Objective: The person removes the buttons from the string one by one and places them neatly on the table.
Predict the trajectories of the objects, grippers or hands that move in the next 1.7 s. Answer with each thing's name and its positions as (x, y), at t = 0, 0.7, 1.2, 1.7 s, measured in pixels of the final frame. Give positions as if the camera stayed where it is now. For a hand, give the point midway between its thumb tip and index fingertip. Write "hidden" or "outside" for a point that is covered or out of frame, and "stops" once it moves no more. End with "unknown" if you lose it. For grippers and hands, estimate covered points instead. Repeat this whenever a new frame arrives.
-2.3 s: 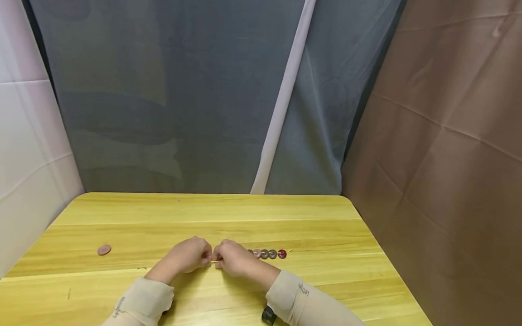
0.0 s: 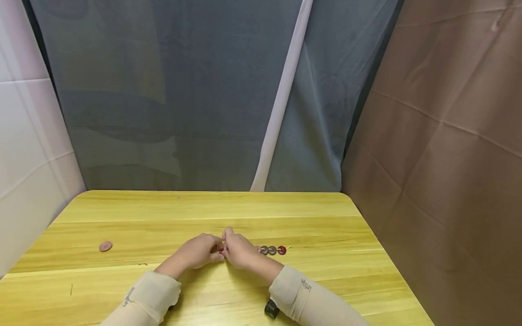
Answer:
dark red button: (221, 249) (218, 253) (216, 254) (211, 255)
right hand: (213, 245) (212, 256) stops

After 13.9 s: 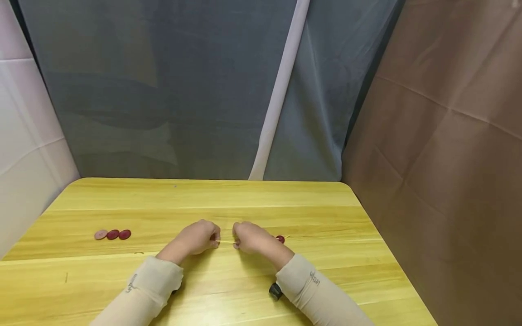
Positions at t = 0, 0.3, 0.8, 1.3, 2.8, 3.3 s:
pink button: (237, 245) (237, 247) (240, 245) (231, 246) (219, 241) (198, 236)
left hand: (207, 245) (219, 247) (227, 244) (220, 242) (212, 239) (194, 236)

